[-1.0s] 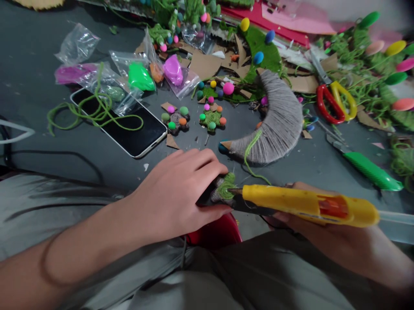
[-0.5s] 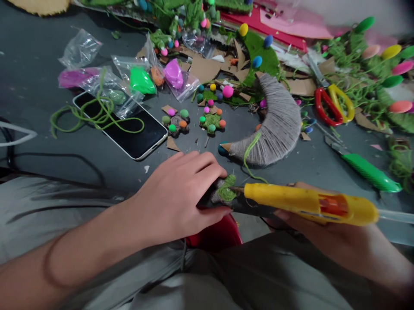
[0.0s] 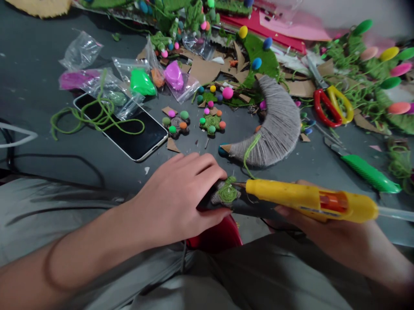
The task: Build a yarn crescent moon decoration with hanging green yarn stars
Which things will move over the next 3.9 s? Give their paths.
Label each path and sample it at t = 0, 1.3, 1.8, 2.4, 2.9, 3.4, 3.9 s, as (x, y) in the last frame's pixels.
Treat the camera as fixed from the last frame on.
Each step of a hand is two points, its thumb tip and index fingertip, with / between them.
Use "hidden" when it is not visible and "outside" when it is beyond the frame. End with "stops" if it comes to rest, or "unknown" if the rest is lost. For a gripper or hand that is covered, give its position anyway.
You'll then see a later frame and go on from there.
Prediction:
yellow hot glue gun: (317, 201) hidden hidden (382, 175) stops
short green yarn hanging strand: (246, 165) (246, 165) (246, 165) (247, 169) (246, 156) (251, 155) (251, 151)
left hand: (226, 206)/(222, 182) (226, 203)/(224, 179) (226, 201)/(224, 177) (224, 206)/(222, 180) (230, 208)/(224, 171) (243, 179)/(248, 167) (245, 160)/(239, 169)

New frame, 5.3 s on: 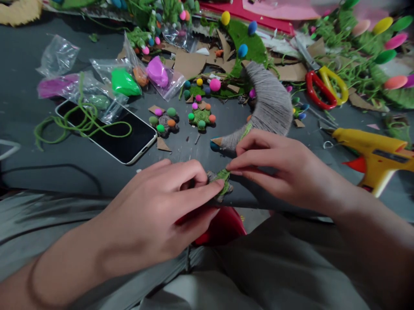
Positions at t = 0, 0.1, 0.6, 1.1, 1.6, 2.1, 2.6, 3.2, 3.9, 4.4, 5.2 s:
grey yarn star with green center: (221, 184) (221, 184) (219, 185) (217, 185) (216, 186) (219, 186) (221, 188) (221, 189) (216, 191) (217, 191) (210, 183)
short green yarn hanging strand: (230, 169) (229, 169) (245, 133) (244, 134) (239, 142) (240, 142) (241, 143) (241, 143) (242, 154) (242, 150) (240, 156)
left hand: (207, 207)/(222, 192) (208, 208)/(224, 190) (201, 206)/(217, 188) (224, 206)/(212, 171) (222, 203)/(212, 174) (223, 203)/(213, 178) (226, 207)/(216, 179) (224, 209)/(217, 179) (221, 207)/(214, 179) (222, 210)/(214, 178) (213, 198)/(206, 169)
right hand: (239, 172)/(229, 174) (238, 172)/(228, 173) (227, 176)/(220, 164) (219, 180)/(216, 166) (247, 198)/(225, 182) (254, 199)/(228, 175) (259, 195)/(233, 168) (254, 200)/(227, 177) (251, 210)/(222, 187) (253, 205)/(223, 180) (267, 165)/(260, 149)

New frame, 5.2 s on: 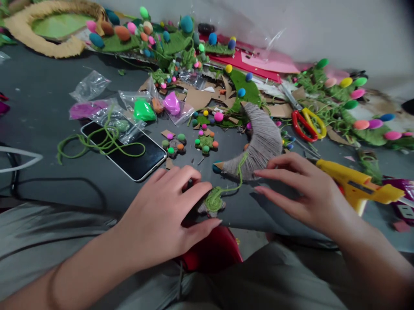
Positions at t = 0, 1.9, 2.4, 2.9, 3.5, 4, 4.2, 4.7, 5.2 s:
grey yarn star with green center: (213, 202) (213, 202) (212, 205) (214, 205) (211, 209) (210, 211) (210, 208) (209, 202) (209, 202)
left hand: (215, 218)/(209, 189) (214, 216)/(210, 191) (211, 220)/(210, 193) (215, 219)/(212, 193) (215, 223)/(211, 198) (215, 226)/(211, 199) (214, 223)/(211, 194) (204, 181)/(196, 160) (208, 152)/(201, 136)
right hand: (262, 189)/(256, 175) (311, 162)/(313, 155) unknown

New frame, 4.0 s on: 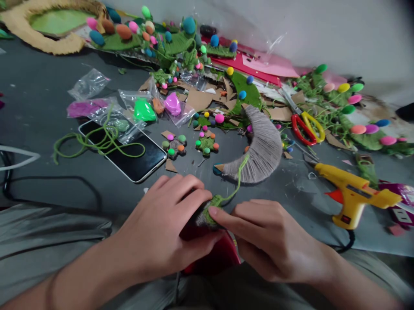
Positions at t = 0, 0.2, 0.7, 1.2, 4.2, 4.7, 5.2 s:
grey yarn star with green center: (210, 214) (210, 210) (209, 205) stops
green yarn star with colored beads: (206, 144) (206, 144) (206, 144) (208, 142) (254, 206) (251, 210) (251, 210)
left hand: (216, 230)/(212, 201) (215, 226)/(212, 197) (205, 184)/(197, 162) (209, 154)/(202, 137) unknown
right hand: (238, 234)/(210, 211) (241, 236)/(214, 215) (247, 227)/(227, 209) (254, 231)/(234, 212) (263, 215)/(254, 196) (268, 211)/(265, 199) (282, 188)/(282, 191)

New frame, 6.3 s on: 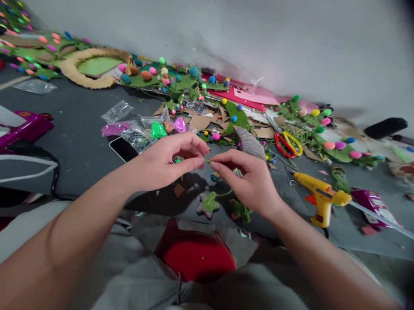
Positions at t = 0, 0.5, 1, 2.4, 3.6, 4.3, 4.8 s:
red and yellow scissors: (283, 138) (283, 138) (283, 138) (283, 138) (295, 133) (251, 130) (240, 135)
long tangled green yarn: (194, 161) (195, 158) (201, 151) (193, 141) (185, 138) (180, 134) (177, 134)
left hand: (204, 161)/(205, 156) (208, 154)/(208, 153) (211, 149)/(212, 149) (190, 144)/(185, 149) (183, 138)/(183, 138) (181, 130)/(185, 133) (177, 130)/(179, 132)
right hand: (215, 165)/(209, 165) (226, 155)/(226, 164) (230, 152)/(228, 149) (265, 118)/(267, 134) (290, 132)/(294, 128) (253, 143)/(263, 123) (247, 141)/(261, 130)

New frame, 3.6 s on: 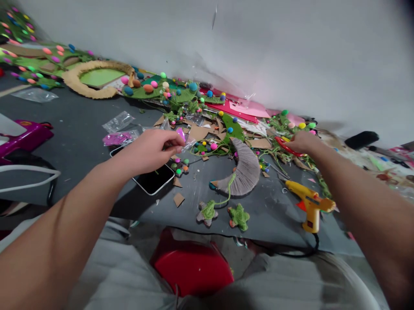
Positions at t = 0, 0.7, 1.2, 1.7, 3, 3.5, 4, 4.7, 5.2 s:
red and yellow scissors: (285, 144) (245, 142) (236, 147) (278, 142) (276, 151) stops
long tangled green yarn: (184, 148) (180, 145) (177, 144) (123, 156) stops
cut piece of green yarn: hidden hidden hidden (212, 146) (227, 146) (248, 183) (256, 183) (263, 177) (254, 177)
left hand: (184, 149)/(183, 149) (182, 142)/(186, 144) (178, 142)/(181, 144) (196, 145)/(194, 144) (224, 146)/(224, 150) (238, 190)/(234, 195) (238, 195)/(234, 198) (235, 195)/(233, 200) (238, 195)/(236, 184)
right hand: (280, 143)/(284, 139) (248, 154)/(256, 137) (243, 152)/(255, 143) (273, 134)/(274, 132) (226, 154)/(221, 153) (259, 179)/(260, 189) (277, 167)/(273, 172) (288, 162)/(287, 171) (279, 166)/(278, 175)

